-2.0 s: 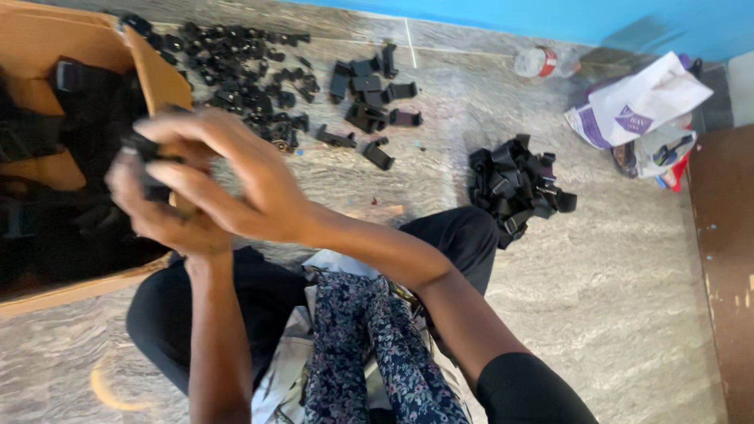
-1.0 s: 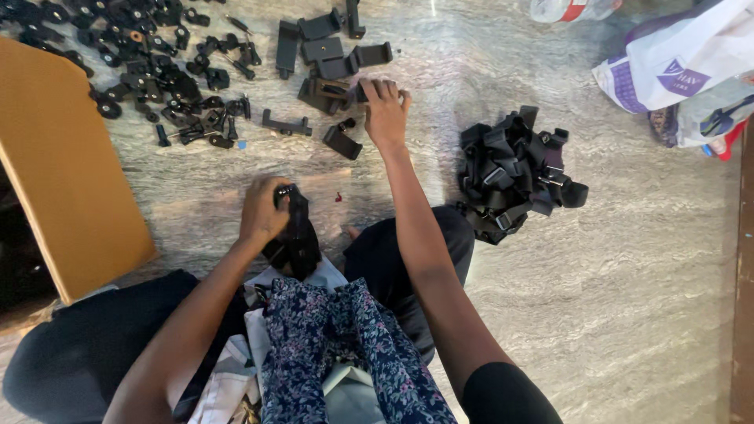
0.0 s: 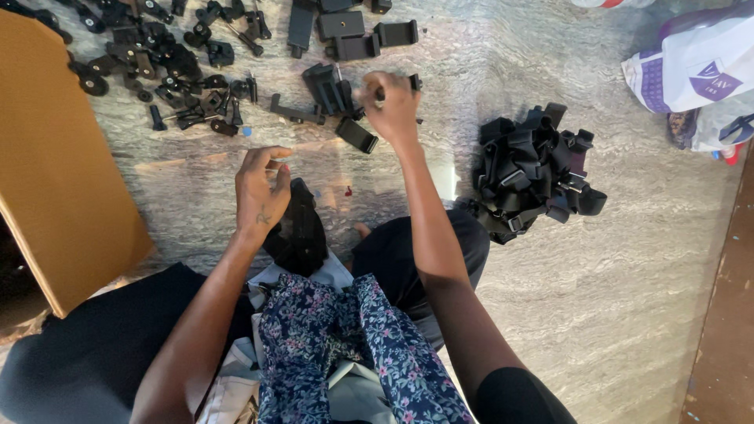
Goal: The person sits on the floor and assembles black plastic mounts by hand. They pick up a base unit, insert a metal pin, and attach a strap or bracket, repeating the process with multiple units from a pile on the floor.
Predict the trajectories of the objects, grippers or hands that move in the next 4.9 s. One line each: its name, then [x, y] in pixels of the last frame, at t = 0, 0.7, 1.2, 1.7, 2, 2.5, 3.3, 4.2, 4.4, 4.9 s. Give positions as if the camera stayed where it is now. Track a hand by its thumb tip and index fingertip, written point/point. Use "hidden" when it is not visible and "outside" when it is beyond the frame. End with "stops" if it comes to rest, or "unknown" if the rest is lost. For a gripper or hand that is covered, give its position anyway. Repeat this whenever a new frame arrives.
bundled black head strap with mount: [298, 230] [298, 230] [287, 230] [287, 227] [292, 208] [292, 209] [277, 209] stops
purple-tinted black phone clamp: [401, 84] [384, 86] stops
black phone clamp with exposed metal pin: [342, 94] [348, 100] [358, 96] [321, 122] [314, 125] [303, 115] [300, 127] [286, 125] [284, 126] [280, 127]
left hand: [286, 167]/[286, 152] [285, 168]/[285, 154] [287, 203]/[268, 184] [290, 194]/[276, 179] [296, 179]/[283, 165] [301, 184]/[292, 170] [280, 165]/[269, 144] [260, 152]/[285, 167] [280, 160]/[282, 165] [270, 159]/[270, 161]
right hand: [361, 97]/[366, 85] [343, 108]/[351, 89] [367, 91]/[361, 77] [321, 138]/[316, 111] [319, 146]/[309, 111] [306, 135]/[304, 100] [303, 113]/[305, 124] [301, 117]/[304, 131] [299, 118]/[302, 133] [299, 118]/[298, 134]

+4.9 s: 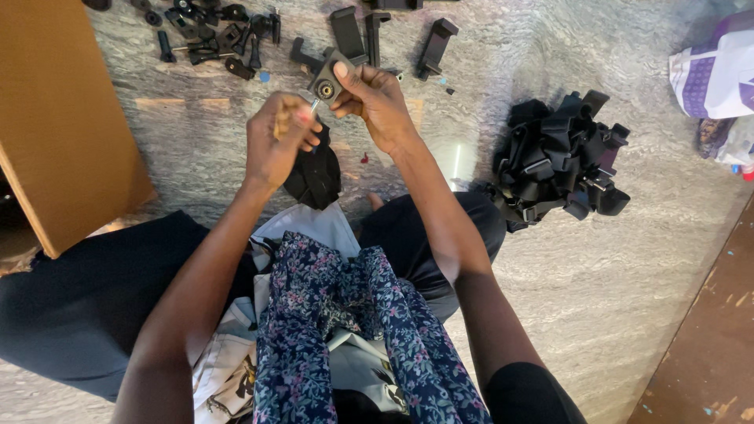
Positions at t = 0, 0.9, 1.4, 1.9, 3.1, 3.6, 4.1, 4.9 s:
black phone clamp with exposed metal pin: [330, 78] [334, 76] [336, 74] [331, 75] [327, 74] [390, 32] [409, 17] outside
left hand: [307, 113]/[306, 114] [309, 115]/[314, 126] [269, 99]/[305, 116] [295, 104]/[312, 110] [308, 112]/[316, 108] [290, 95]/[281, 77] [271, 73]/[242, 52] outside
right hand: [345, 69]/[339, 88] [348, 69]/[346, 86] [350, 68]/[347, 85] [346, 69]/[343, 84] [337, 66]/[337, 84] [382, 40]/[396, 52] [414, 32]/[420, 43] [376, 101]/[381, 102]

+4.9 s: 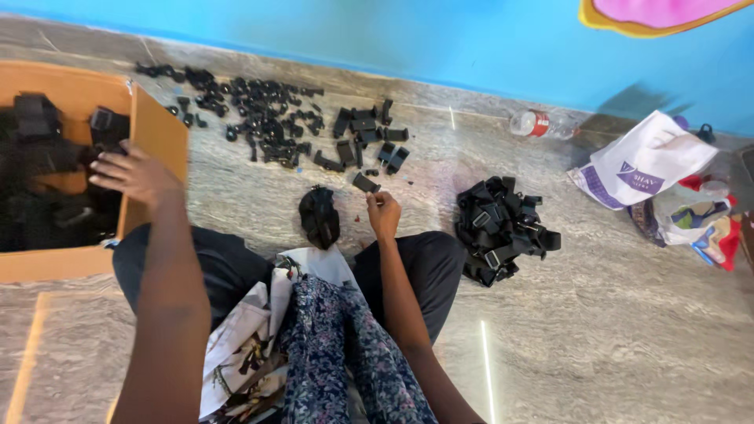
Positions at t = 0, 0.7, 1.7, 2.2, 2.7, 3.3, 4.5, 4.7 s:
black phone clamp with top knob: [328, 163] [328, 163] [328, 163] [328, 163] [328, 163] [328, 163] [328, 163] [352, 160]
small black mount adapter: hidden hidden hidden [236, 139] [256, 163] [323, 191] [430, 179] [421, 184]
pile of small black screws and adapters: [257, 111] [257, 111] [276, 82] [286, 126] stops
left hand: [151, 158]/[128, 143] [242, 151]/[223, 145] [215, 68]/[218, 66] [238, 106]/[235, 106] [264, 166]/[256, 156] [316, 196]/[313, 186] [328, 190]/[327, 175] [337, 176]/[341, 165]
right hand: [369, 193]/[373, 197] [297, 198]/[300, 190] [281, 205]/[287, 191] [280, 205]/[284, 190] [281, 210]/[282, 194] [333, 204]/[334, 184] [436, 184]/[435, 179] [423, 186]/[427, 180]

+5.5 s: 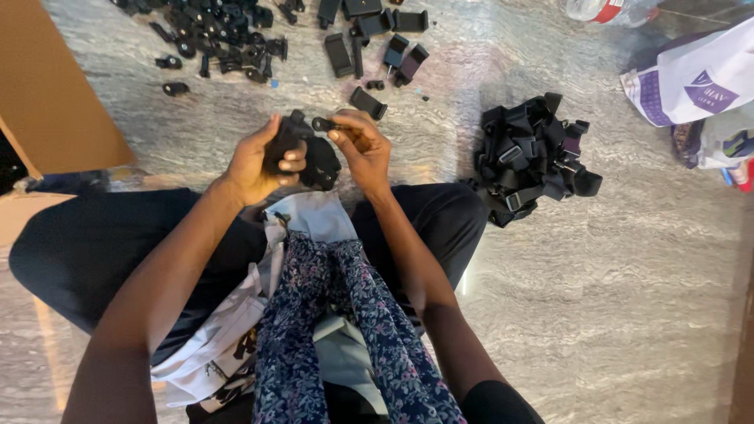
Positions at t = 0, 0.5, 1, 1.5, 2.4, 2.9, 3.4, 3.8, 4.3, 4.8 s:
black phone clamp with top knob: [284, 141] [285, 136] [286, 138] [262, 136] [271, 129] [283, 137] [259, 117] [243, 106] [226, 101] [217, 99]
small black mount adapter: [324, 124] [323, 121] [318, 124] [323, 146] [289, 74] [289, 74] hidden hidden hidden hidden
small black threaded knob: [375, 85] [375, 85] [375, 85] [375, 85] [371, 88] [324, 115] [285, 73] hidden hidden hidden
pile of small black screws and adapters: [218, 26] [218, 26] [218, 26] [218, 26] [218, 26] [218, 26] [218, 26] [218, 26] outside outside
left hand: [269, 110]/[302, 136] [266, 105]/[304, 129] [267, 107]/[308, 139] [268, 118]/[275, 127] [278, 126]/[278, 122] [288, 127]/[293, 134] [263, 110]/[267, 113] [239, 99]/[244, 103] [225, 94]/[233, 100] [214, 89]/[221, 88]
right hand: [333, 135]/[334, 120] [331, 131]/[339, 111] [325, 134]/[329, 110] [320, 143]/[320, 133] [374, 93]/[376, 81] [329, 115]/[327, 117] [296, 74]/[294, 66] [242, 66]/[231, 52] [225, 48]/[215, 30] [191, 41]/[167, 22]

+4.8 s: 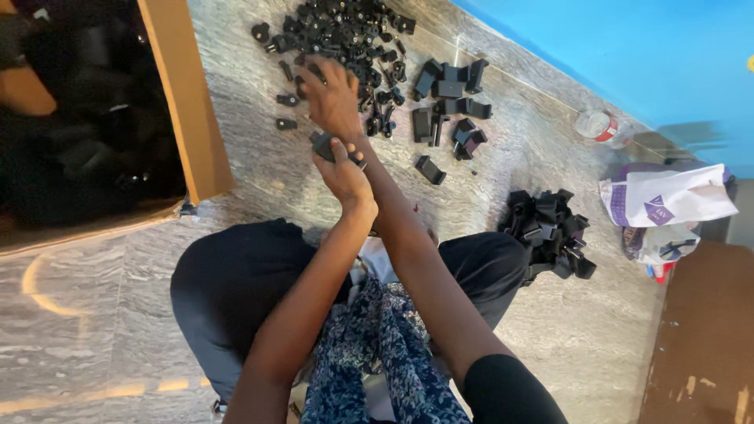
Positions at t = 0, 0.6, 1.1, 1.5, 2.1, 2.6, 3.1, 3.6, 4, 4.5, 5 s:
black phone clamp with top knob: [331, 148] [338, 120] [339, 125] [340, 126] [341, 116] [344, 129] [361, 135] [392, 169] [398, 195] [396, 201] [383, 190]
round black tripod adapter: hidden hidden hidden hidden hidden hidden [377, 21] [430, 176] [418, 197] [409, 198] [400, 194]
pile of small black screws and adapters: [344, 49] [339, 39] [343, 40] [340, 40] [345, 59] [346, 57] [349, 67] stops
left hand: [333, 140]/[333, 139] [346, 113]/[340, 112] [345, 115]/[341, 114] [346, 115]/[341, 111] [345, 109]/[342, 110] [350, 119]/[347, 117] [366, 130]/[364, 121] [386, 153]/[401, 162] [398, 177]/[412, 189] [400, 188]/[409, 193] [381, 174]/[392, 179]
right hand: [313, 92]/[302, 73] [317, 54]/[317, 29] [326, 62]/[324, 55] [337, 34]/[336, 29] [334, 5]/outside [331, 11]/outside [362, 11]/[367, 8] [431, 182]/[437, 164] [418, 205]/[427, 196] [404, 210]/[416, 192] [404, 207]/[408, 192]

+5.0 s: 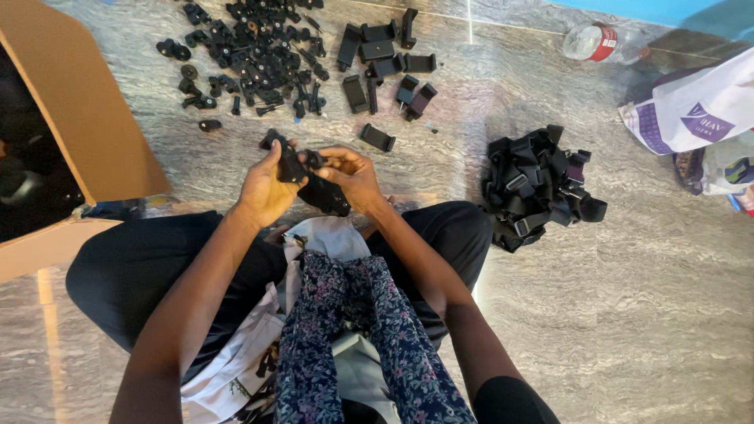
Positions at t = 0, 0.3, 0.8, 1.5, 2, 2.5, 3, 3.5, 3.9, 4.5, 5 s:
black phone clamp with top knob: [284, 158] [276, 153] [272, 150] [287, 142] [283, 149] [296, 153] [293, 150] [295, 151] [298, 150] [301, 161] [250, 124]
round black tripod adapter: [312, 159] [311, 164] [309, 166] [319, 168] [315, 161] [331, 165] [329, 167] [329, 166] [326, 165] [328, 176] [232, 111]
left hand: [273, 142]/[293, 144] [274, 146]/[280, 139] [283, 153]/[279, 138] [295, 161]/[291, 137] [297, 158]/[295, 141] [308, 167]/[296, 137] [307, 165]/[292, 135] [308, 167]/[295, 139] [313, 167]/[300, 137] [314, 175]/[306, 149] [235, 123]/[248, 122]
right hand: [323, 173]/[322, 155] [320, 174]/[321, 161] [310, 181]/[313, 168] [324, 164]/[311, 182] [316, 172]/[329, 167] [326, 177]/[337, 165] [327, 177]/[337, 161] [327, 176]/[335, 164] [337, 157]/[331, 181] [337, 168]/[339, 193] [359, 141]/[363, 137]

